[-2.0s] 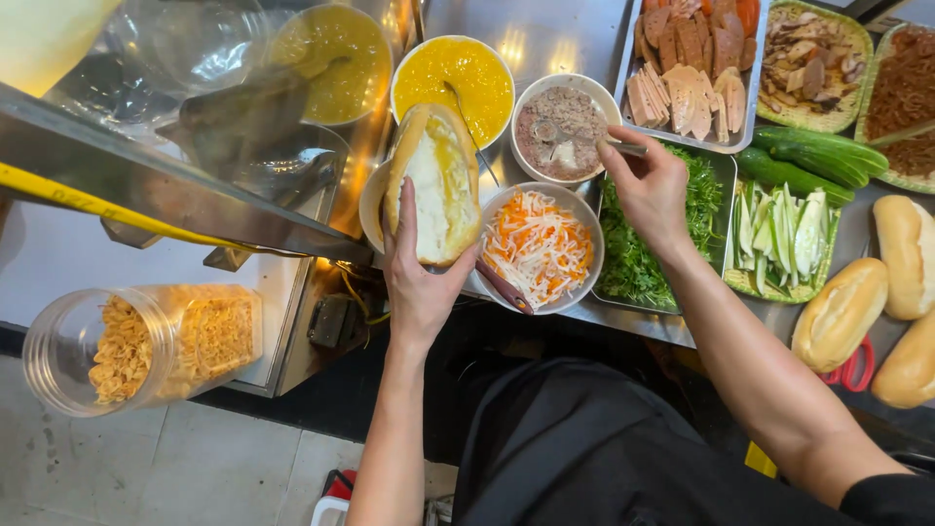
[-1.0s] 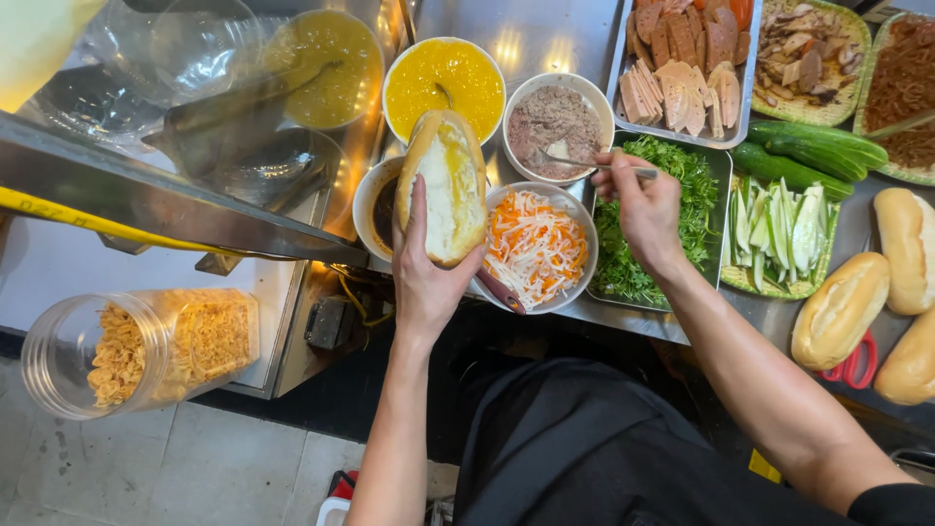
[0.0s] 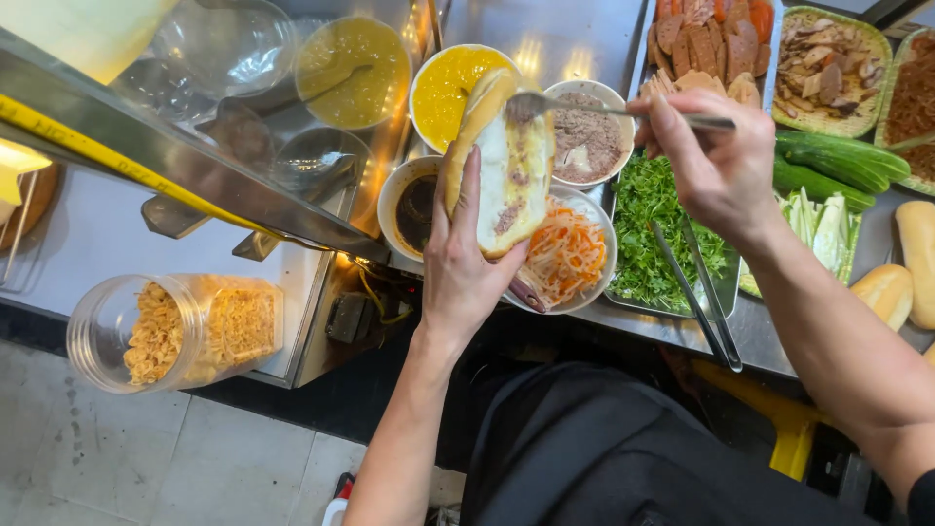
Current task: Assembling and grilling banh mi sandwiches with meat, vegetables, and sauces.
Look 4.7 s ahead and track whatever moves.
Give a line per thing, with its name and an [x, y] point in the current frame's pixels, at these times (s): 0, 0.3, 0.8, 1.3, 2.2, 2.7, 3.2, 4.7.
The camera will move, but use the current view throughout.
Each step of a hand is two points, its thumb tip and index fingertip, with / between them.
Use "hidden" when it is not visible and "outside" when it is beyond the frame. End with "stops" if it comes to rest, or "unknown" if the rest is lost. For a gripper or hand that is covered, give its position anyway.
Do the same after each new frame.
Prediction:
split baguette roll: [500, 164] [495, 171] [464, 198] [463, 185] [501, 147] [484, 122] [483, 157] outside
metal pâté spoon: [614, 111] [608, 130] [580, 165] [595, 168] [576, 160] [667, 223] [635, 100] [591, 148]
left hand: [523, 244]/[471, 154] [519, 249]/[463, 158] [497, 269]/[434, 186] [497, 249]/[435, 169] [528, 229]/[464, 129] [515, 210]/[452, 119] [503, 240]/[449, 152] outside
right hand: [650, 108]/[628, 114] [643, 118]/[624, 122] [579, 154]/[570, 152] [612, 164]/[594, 167] [613, 193]/[602, 181] [653, 217]/[635, 213] [671, 102]/[654, 100] outside

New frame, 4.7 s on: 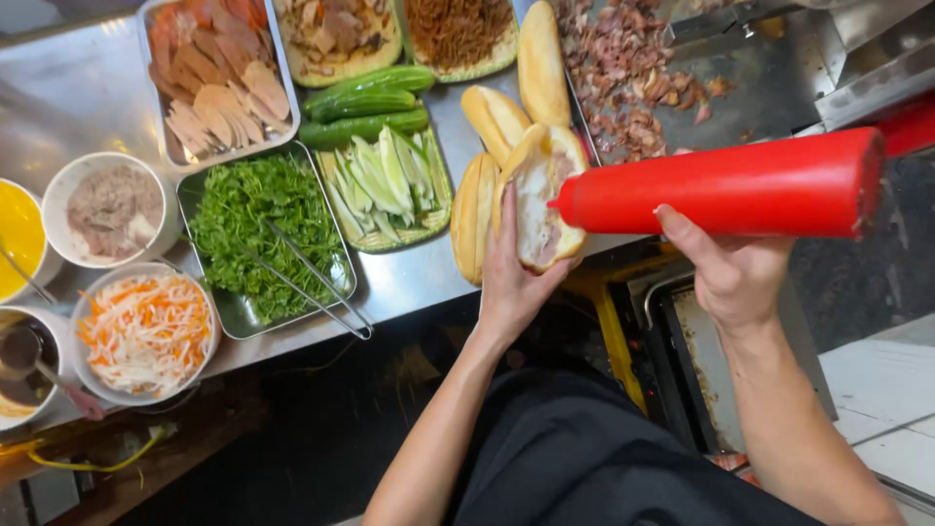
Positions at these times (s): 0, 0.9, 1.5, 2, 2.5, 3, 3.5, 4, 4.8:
split baguette roll: [541, 197] [491, 233] [443, 132] stops
split baguette roll: [568, 231] [568, 231] [568, 231] [580, 200] [460, 251] [208, 361] outside outside outside
metal butter spoon: [22, 273] [22, 273] [22, 273] [22, 273] [22, 273] [22, 273] [22, 273] outside outside
red squeeze bottle: [723, 187] [719, 178] [798, 152] [801, 157] [801, 157] hidden hidden hidden hidden
left hand: [570, 262]/[508, 187] [509, 302]/[452, 219] [479, 176]/[452, 120] [585, 199]/[566, 164] [431, 297]/[464, 268] [203, 447]/[106, 375] [30, 443]/outside [42, 411]/outside [30, 374]/outside
right hand: [667, 227]/[726, 168] [660, 182]/[682, 162] [834, 154]/[729, 186] [674, 180]/[654, 167] [489, 222]/[477, 193] [246, 380]/[206, 274] outside outside [9, 199]/[8, 208]

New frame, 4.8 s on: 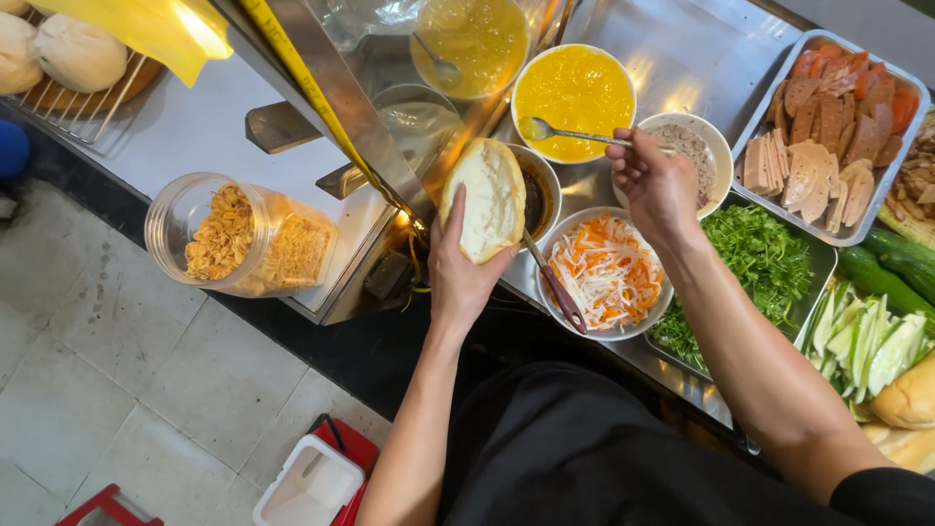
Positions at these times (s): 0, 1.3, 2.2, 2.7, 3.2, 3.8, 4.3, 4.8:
split baguette roll: [485, 199] [505, 178] [524, 188] [556, 184] [574, 154] [559, 150] [581, 168] [587, 209]
metal pâté spoon: hidden hidden [638, 201] [692, 223] [646, 258] [608, 201] [675, 172] [687, 208]
metal butter spoon: [587, 137] [567, 120] stops
left hand: [515, 250]/[460, 184] [524, 253]/[481, 171] [544, 254]/[499, 174] [563, 249]/[533, 165] [569, 231]/[545, 133] [561, 235]/[528, 140] [569, 258]/[555, 168] [590, 295]/[551, 187]
right hand: [636, 134]/[617, 131] [576, 177]/[589, 129] [635, 221]/[626, 210] [726, 224]/[705, 211] [669, 269]/[650, 256] [640, 229]/[629, 213] [707, 174]/[689, 172] [704, 219]/[699, 208]

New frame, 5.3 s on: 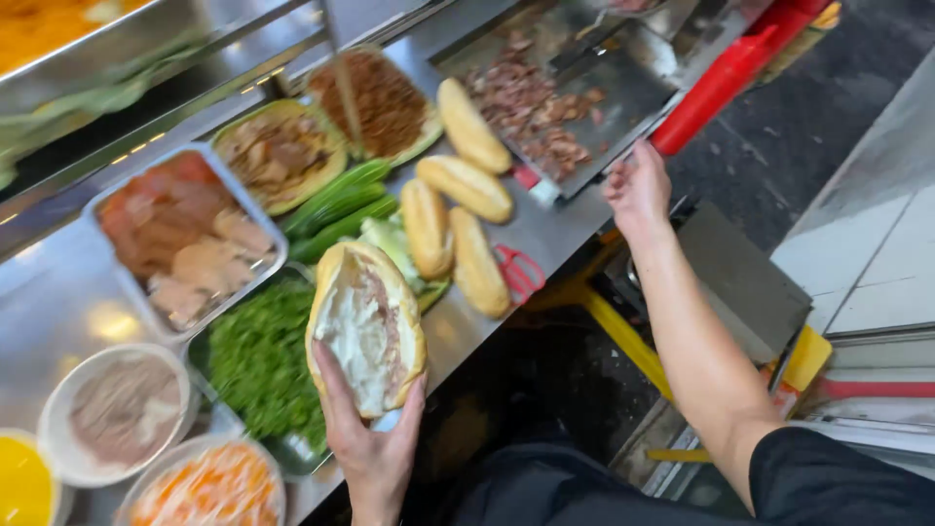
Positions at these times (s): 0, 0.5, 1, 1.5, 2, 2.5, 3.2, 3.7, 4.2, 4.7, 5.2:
split baguette roll: [365, 327] [500, 243] [515, 229] [506, 241] [566, 221] [509, 206] outside [299, 445] [283, 391] [307, 387] [310, 350]
red squeeze bottle: [709, 95] [671, 92] [627, 188] [653, 179] [667, 133] [729, 72] hidden hidden hidden hidden hidden
metal tongs: [367, 395] [367, 395] [367, 395] [367, 395] [367, 395] [367, 395] [329, 372] [370, 346] [375, 420] [328, 393] [397, 257]
left hand: [421, 385]/[318, 348] [547, 275]/[466, 250] [565, 262]/[484, 237] [554, 272]/[470, 253] [607, 265]/[533, 226] [550, 230]/[467, 232] [376, 517]/outside [369, 443]/[264, 483] [361, 375]/[248, 432] [388, 376]/[272, 436] [384, 349]/[274, 386]
right hand: [644, 140]/[635, 136] [701, 86]/[675, 90] [590, 233]/[607, 165] [633, 217]/[646, 186] [699, 110]/[663, 121] [720, 79]/[670, 127] [370, 378]/[354, 342] [411, 323]/[389, 303] [439, 390]/[403, 359] [408, 365]/[374, 329] [434, 257]/[420, 233]

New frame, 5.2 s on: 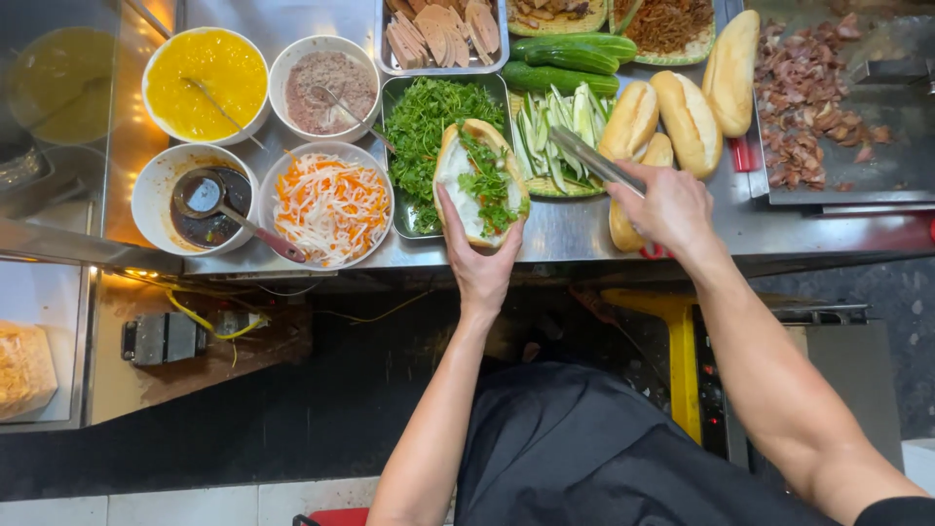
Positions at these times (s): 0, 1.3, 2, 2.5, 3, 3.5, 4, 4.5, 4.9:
split baguette roll: [481, 181] [791, 116] [842, 98] [778, 72] [755, 91] [770, 89] [819, 92] [768, 95] [793, 108]
metal tongs: [602, 164] [900, 131] outside [929, 131] [852, 125] [858, 117] [930, 106] [895, 170] outside
left hand: [527, 227]/[439, 185] [822, 170]/[742, 103] [856, 152]/[801, 72] [800, 128]/[732, 56] [774, 141]/[705, 75] [789, 138]/[721, 70] [821, 157]/[781, 72] [777, 156]/[725, 77] [799, 172]/[754, 90]
right hand: [616, 194]/[619, 168] [851, 167]/[856, 149] [899, 151]/[916, 125] [876, 189]/[894, 168] [813, 170]/[824, 149] [818, 155]/[830, 139] [862, 185]/[888, 156] [855, 224]/[869, 205] [910, 223]/[910, 204]

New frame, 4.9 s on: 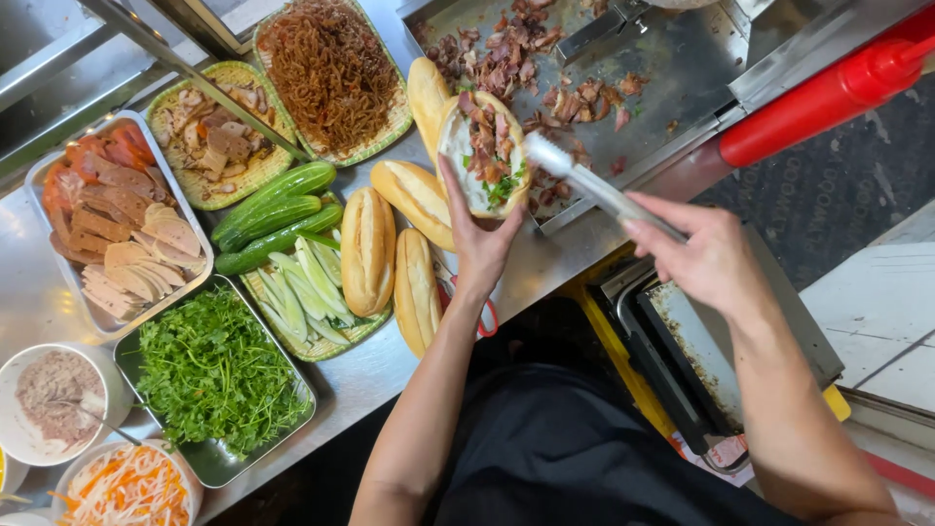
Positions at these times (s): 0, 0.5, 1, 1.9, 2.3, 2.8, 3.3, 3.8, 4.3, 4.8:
split baguette roll: [484, 152] [486, 147] [505, 172] [606, 167] [554, 201] [550, 166] [495, 156] [312, 349] outside outside
metal tongs: [606, 191] [621, 178] [659, 136] [615, 62] [680, 100] [688, 105] [631, 202] [366, 243] outside outside
left hand: [528, 207]/[436, 155] [529, 207]/[433, 155] [539, 231]/[461, 174] [579, 212]/[501, 175] [513, 197]/[534, 187] [522, 157]/[527, 153] [454, 175]/[474, 142] [270, 395]/[277, 328] outside outside
right hand: [633, 231]/[633, 198] [642, 219]/[648, 183] [674, 155]/[682, 141] [634, 103]/[611, 126] [682, 129]/[698, 109] [707, 139]/[714, 110] [680, 229]/[666, 184] [445, 276]/[419, 220] outside outside

